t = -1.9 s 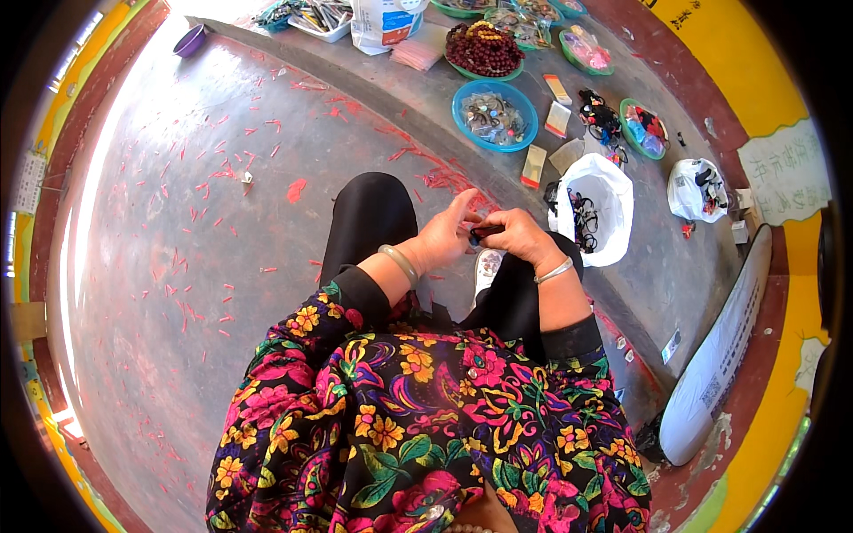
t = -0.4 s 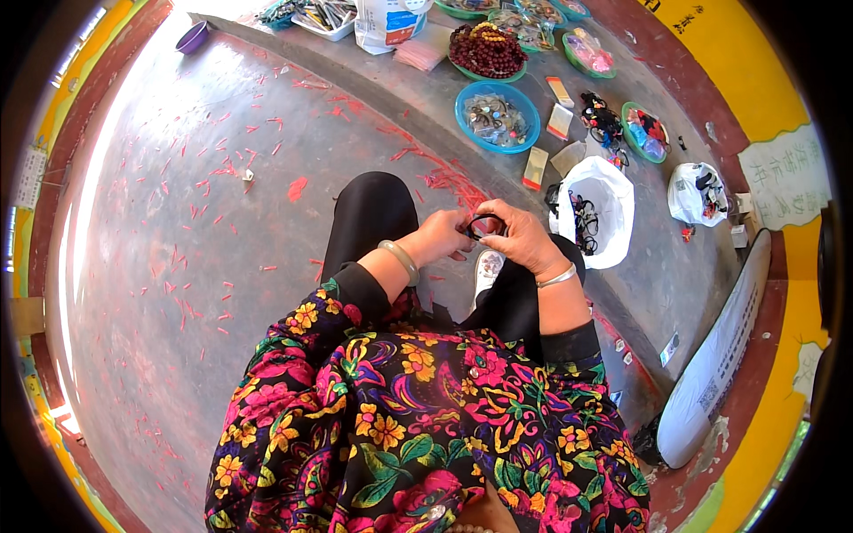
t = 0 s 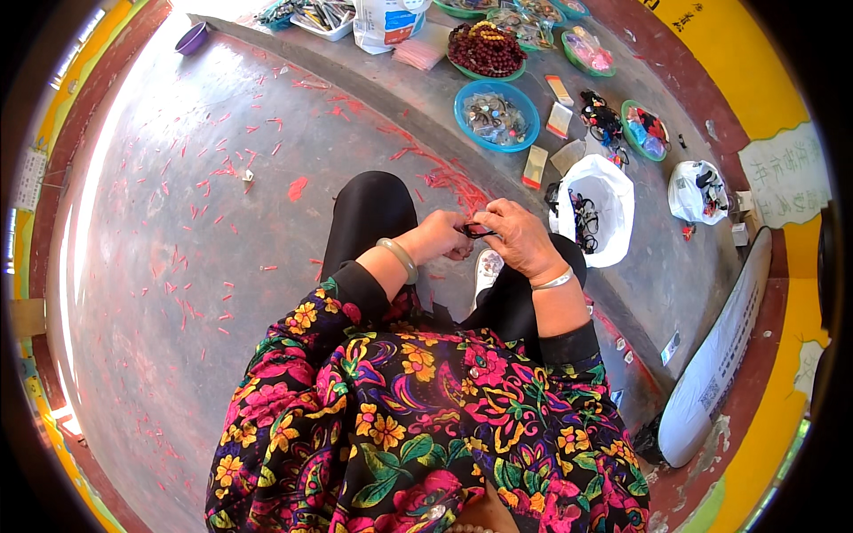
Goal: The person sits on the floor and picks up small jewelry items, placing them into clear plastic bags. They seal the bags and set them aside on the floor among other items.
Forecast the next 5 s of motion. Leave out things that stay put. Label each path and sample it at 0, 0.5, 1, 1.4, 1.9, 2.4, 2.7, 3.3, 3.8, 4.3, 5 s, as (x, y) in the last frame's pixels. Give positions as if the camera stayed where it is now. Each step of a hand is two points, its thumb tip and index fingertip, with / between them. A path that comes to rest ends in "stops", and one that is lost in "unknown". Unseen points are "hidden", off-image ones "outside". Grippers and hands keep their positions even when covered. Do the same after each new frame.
right hand: (488, 235)/(480, 218) (492, 239)/(489, 233) (485, 245)/(484, 241) (485, 241)/(479, 227) (488, 235)/(481, 225) (493, 230)/(487, 222) (488, 240)/(475, 216) (493, 235)/(483, 226) (495, 235)/(488, 228) (493, 240)/(483, 233) (490, 227)/(484, 221)

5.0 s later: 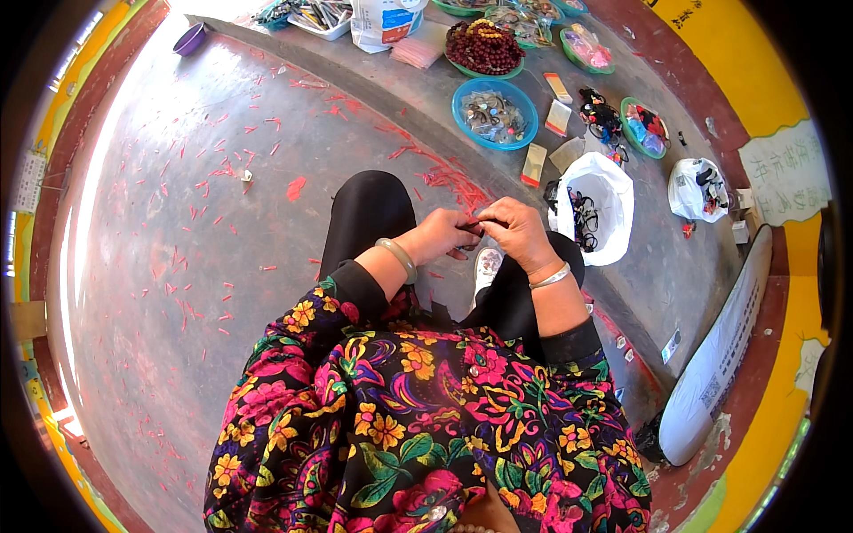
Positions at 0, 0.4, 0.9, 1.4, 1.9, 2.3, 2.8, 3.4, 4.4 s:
black hair tie with blue bead: (471, 233) (473, 234) (470, 234) (471, 236) (470, 215) (478, 230) (481, 234) (497, 196) (490, 200)
small clear plastic bag: hidden hidden (462, 245) (463, 248) (460, 236) (466, 248) (469, 256) (470, 196) (474, 201)
left hand: (476, 240)/(482, 231) (478, 229)/(484, 223) (471, 216)/(480, 226) (474, 215)/(484, 227) (465, 198)/(478, 205) (477, 214)/(488, 215) (481, 224)/(493, 222) (476, 204)/(479, 194) (478, 212)/(483, 198)
right hand: (488, 226)/(482, 219) (488, 222)/(484, 216) (486, 223)/(483, 220) (487, 226)/(481, 217) (494, 220)/(489, 205) (483, 242)/(479, 237) (483, 253)/(477, 251) (497, 200)/(492, 201) (500, 213)/(485, 204)

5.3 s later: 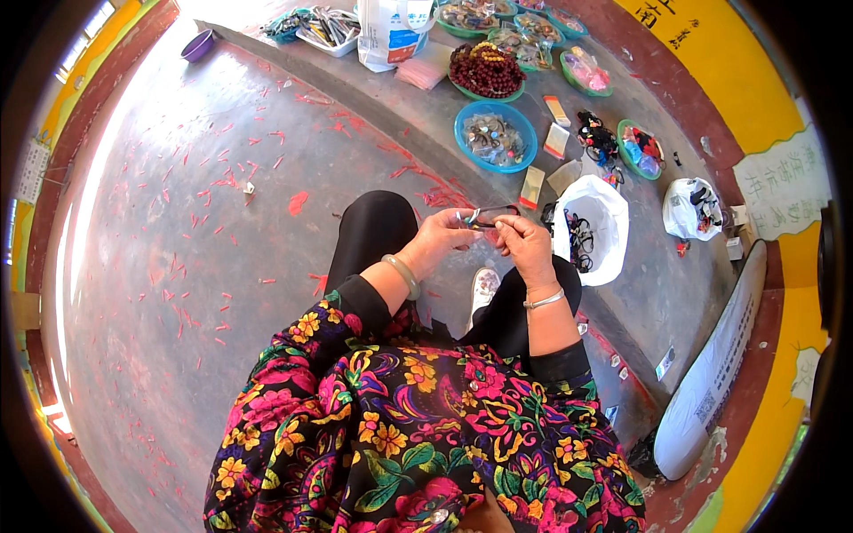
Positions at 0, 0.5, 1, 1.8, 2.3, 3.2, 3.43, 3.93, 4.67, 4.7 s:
black hair tie with blue bead: (490, 217) (484, 239) (481, 235) (479, 241) (478, 245) (473, 241) (472, 238) (479, 243) (458, 222) (458, 220)
small clear plastic bag: (471, 220) (473, 245) (475, 243) (474, 246) (474, 248) (476, 237) (473, 235) (479, 240) (461, 218) (459, 216)
left hand: (476, 232)/(479, 219) (479, 258)/(490, 242) (479, 239)/(488, 235) (479, 243)/(488, 233) (478, 242)/(487, 232) (472, 230)/(480, 221) (471, 224)/(477, 223) (471, 224)/(480, 224) (445, 206)/(454, 205) (443, 203)/(451, 202)
right hand: (498, 224)/(493, 219) (490, 251)/(486, 245) (495, 236)/(497, 217) (490, 243)/(488, 226) (486, 251)/(482, 239) (479, 235)/(489, 215) (480, 235)/(482, 227) (489, 231)/(487, 228) (477, 227)/(473, 228) (474, 230)/(470, 230)

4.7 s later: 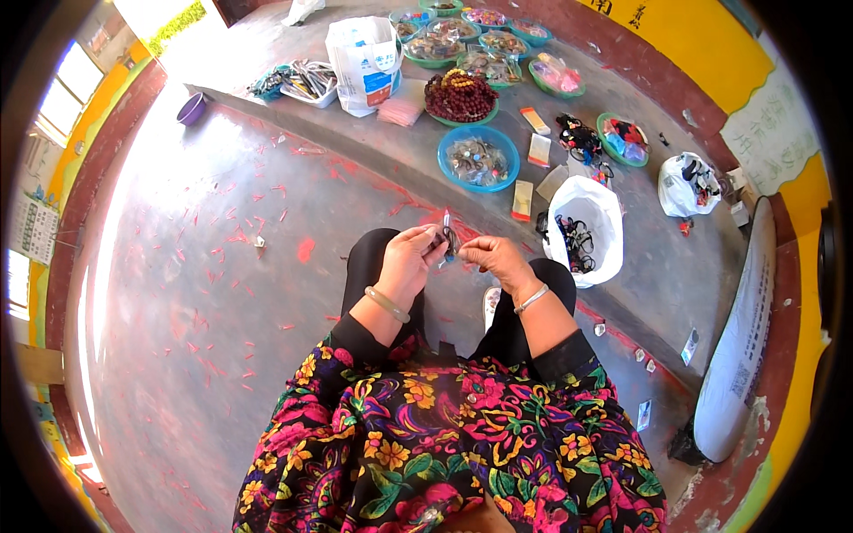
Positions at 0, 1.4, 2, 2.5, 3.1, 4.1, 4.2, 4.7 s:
black hair tie with blue bead: (446, 244) (468, 267) (461, 266) (459, 274) (461, 274) (462, 273) (461, 273) hidden
small clear plastic bag: (448, 240) (463, 259) (462, 262) (458, 271) stops
left hand: (430, 230)/(438, 228) (456, 251)/(463, 252) (444, 249)/(453, 247) (453, 255)/(462, 254) (458, 264)/(464, 262) stops

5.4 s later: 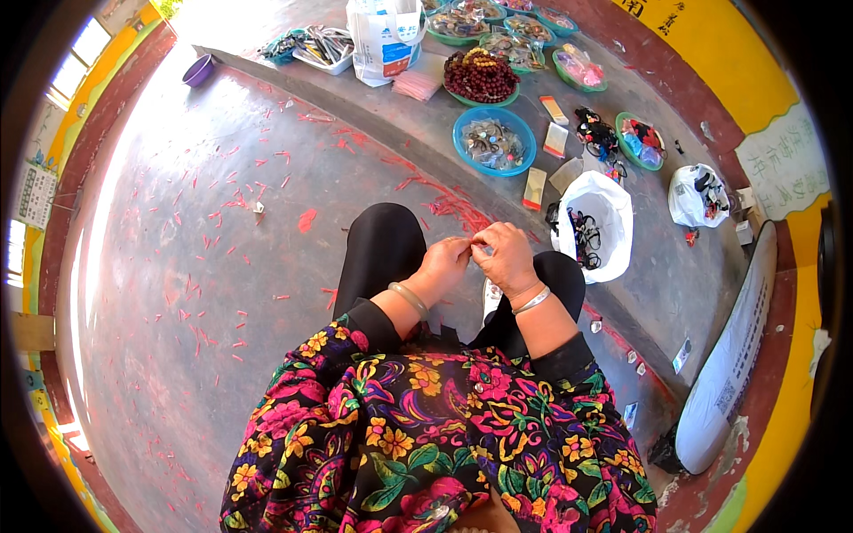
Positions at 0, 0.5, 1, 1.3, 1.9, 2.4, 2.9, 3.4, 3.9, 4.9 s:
black hair tie with blue bead: hidden hidden (466, 256) (459, 240) (441, 217) (447, 219) (447, 222) (447, 223) (448, 224) (463, 235)
small clear plastic bag: (478, 249) (479, 249) (468, 248) (458, 236) (442, 215) (446, 217) (448, 220) (448, 222) (449, 223) (462, 230)
red adhesive backing strip: hidden hidden (483, 233) (507, 217) (493, 222) hidden hidden hidden hidden hidden
left hand: (468, 250)/(474, 242) (471, 250)/(473, 243) (467, 235)/(474, 235) (447, 217)/(456, 217) (417, 196)/(431, 191) (430, 197)/(440, 197) (431, 200)/(441, 200) (430, 204)/(441, 201) (432, 204)/(443, 202) (451, 212)/(457, 212)
right hand: (475, 249)/(477, 243) (480, 245)/(482, 245) (495, 231)/(494, 230) (523, 214)/(522, 210) (492, 224)/(492, 220) (494, 214)/(492, 203) (482, 211)/(489, 212) (483, 202)/(482, 208) (497, 204)/(501, 215) (471, 221)/(469, 215)

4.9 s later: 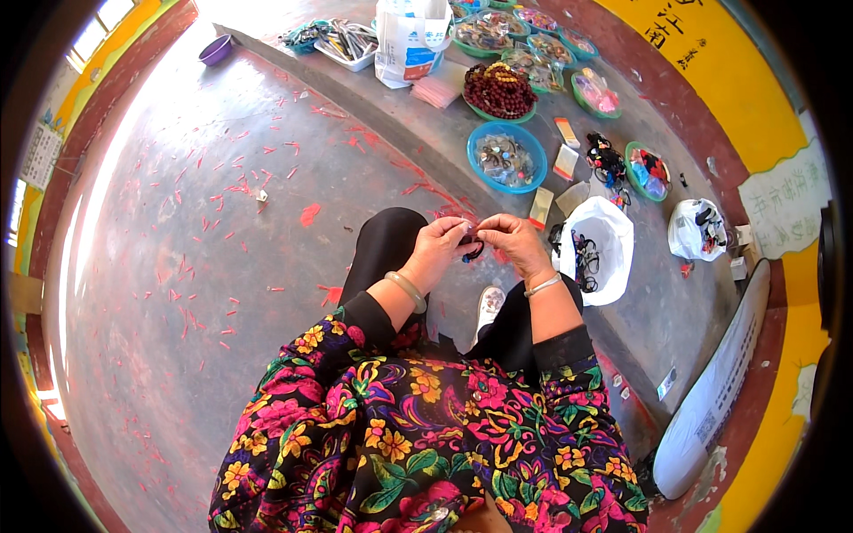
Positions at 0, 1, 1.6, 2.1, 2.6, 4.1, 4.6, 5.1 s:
right hand: (482, 235)/(480, 228) (484, 232)/(480, 224) (491, 234)/(485, 231) (490, 233)/(482, 229) (490, 227)/(487, 216) (494, 230)/(494, 235) (486, 233)/(487, 242) (510, 214)/(504, 222)

